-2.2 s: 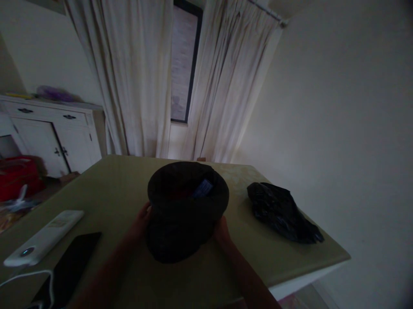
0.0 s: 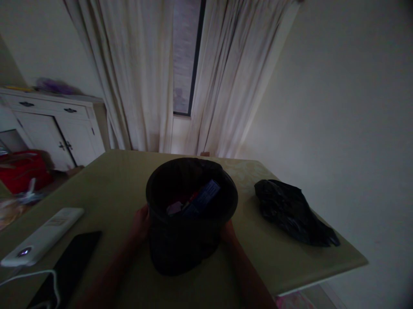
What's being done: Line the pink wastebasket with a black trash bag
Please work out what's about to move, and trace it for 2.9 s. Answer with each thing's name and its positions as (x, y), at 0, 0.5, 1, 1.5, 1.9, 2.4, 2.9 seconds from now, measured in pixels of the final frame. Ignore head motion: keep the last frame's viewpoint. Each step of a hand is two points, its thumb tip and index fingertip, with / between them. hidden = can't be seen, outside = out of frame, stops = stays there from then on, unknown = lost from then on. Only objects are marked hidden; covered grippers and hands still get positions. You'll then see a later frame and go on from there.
black trash bag with rubbish: (190, 215) (190, 215) (190, 215) (190, 215) (191, 214) (192, 212) (190, 206)
left hand: (159, 210)/(156, 213) (157, 208)/(153, 215) (156, 208)/(153, 215) (155, 206)/(154, 215) (155, 207)/(155, 214) (153, 203)/(154, 212) (142, 198)/(149, 206)

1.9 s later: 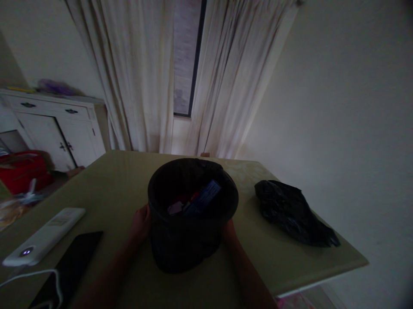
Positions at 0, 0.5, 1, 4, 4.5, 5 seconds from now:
black trash bag with rubbish: (192, 215) (192, 213) (190, 206) (183, 203) (183, 202) (203, 202)
left hand: (156, 207)/(156, 214) (154, 203)/(155, 212) (143, 199)/(150, 207) unknown
right hand: (213, 213)/(210, 208) (215, 215)/(212, 208) (215, 212)/(211, 209) (214, 207)/(211, 203) (220, 207)/(215, 205) (244, 193)/(237, 190)

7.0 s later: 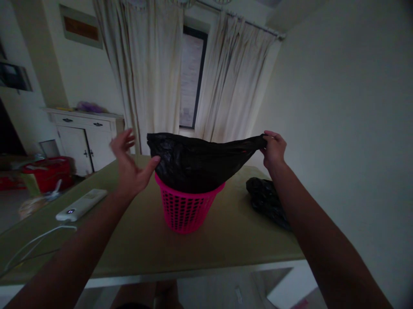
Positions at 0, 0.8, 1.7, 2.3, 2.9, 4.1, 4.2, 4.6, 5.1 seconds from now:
black trash bag with rubbish: (195, 163) (204, 168) (194, 161) (184, 171) (181, 173) (175, 174) (174, 173) (182, 174) (172, 173)
left hand: (161, 158)/(150, 144) (177, 169)/(176, 153) (189, 157)/(189, 160) (192, 151)/(182, 148) (189, 149)/(189, 153) unknown
right hand: (263, 137)/(263, 132) (172, 167)/(175, 169) (222, 163)/(213, 141) (183, 156)/(187, 156) (186, 148)/(186, 157) (181, 169)/(183, 152) (186, 167)/(184, 166) (213, 174)/(211, 179) (197, 152)/(198, 159)

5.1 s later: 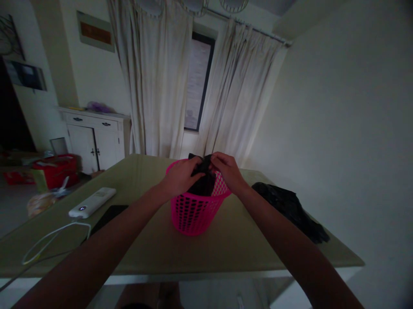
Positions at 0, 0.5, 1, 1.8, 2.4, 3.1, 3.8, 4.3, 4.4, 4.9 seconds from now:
black trash bag with rubbish: (203, 179) (200, 177) (200, 179) (250, 140) (245, 197) (243, 202) stops
empty black trash bag: (290, 210) (290, 210) (290, 210) (290, 210) (290, 210) (277, 202) (243, 130) (207, 176) (204, 177) (201, 174)
left hand: (204, 174)/(203, 170) (193, 173)/(194, 170) (185, 171)/(188, 170) (205, 204)/(199, 201) (206, 204)/(199, 201) (207, 205)/(201, 202) (197, 168)/(182, 140) (181, 169)/(190, 160) (186, 170)/(191, 148) (171, 183)/(173, 174)
right hand: (209, 156)/(209, 162) (229, 162)/(231, 171) (215, 169)/(210, 154) (272, 140)/(278, 137) (242, 180)/(243, 181) (289, 201)/(294, 202) (255, 133)/(265, 103) (217, 183)/(217, 172) (212, 187)/(214, 180) (233, 197)/(228, 175)

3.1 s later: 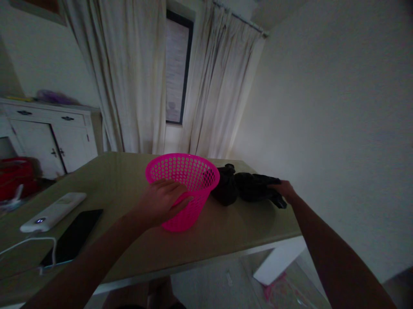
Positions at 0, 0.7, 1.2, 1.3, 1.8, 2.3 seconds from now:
empty black trash bag: (257, 187) (219, 114) hidden hidden (160, 162) (174, 176)
left hand: (190, 197)/(184, 195) (177, 160)/(157, 131) (161, 162)/(170, 152) (166, 163)/(170, 140) (148, 179)/(150, 169) (144, 195)/(148, 200)
right hand: (268, 185)/(271, 186) (235, 120)/(243, 89) (199, 174)/(200, 163) (193, 179)/(196, 171) (216, 187)/(210, 165) (224, 200)/(222, 186)

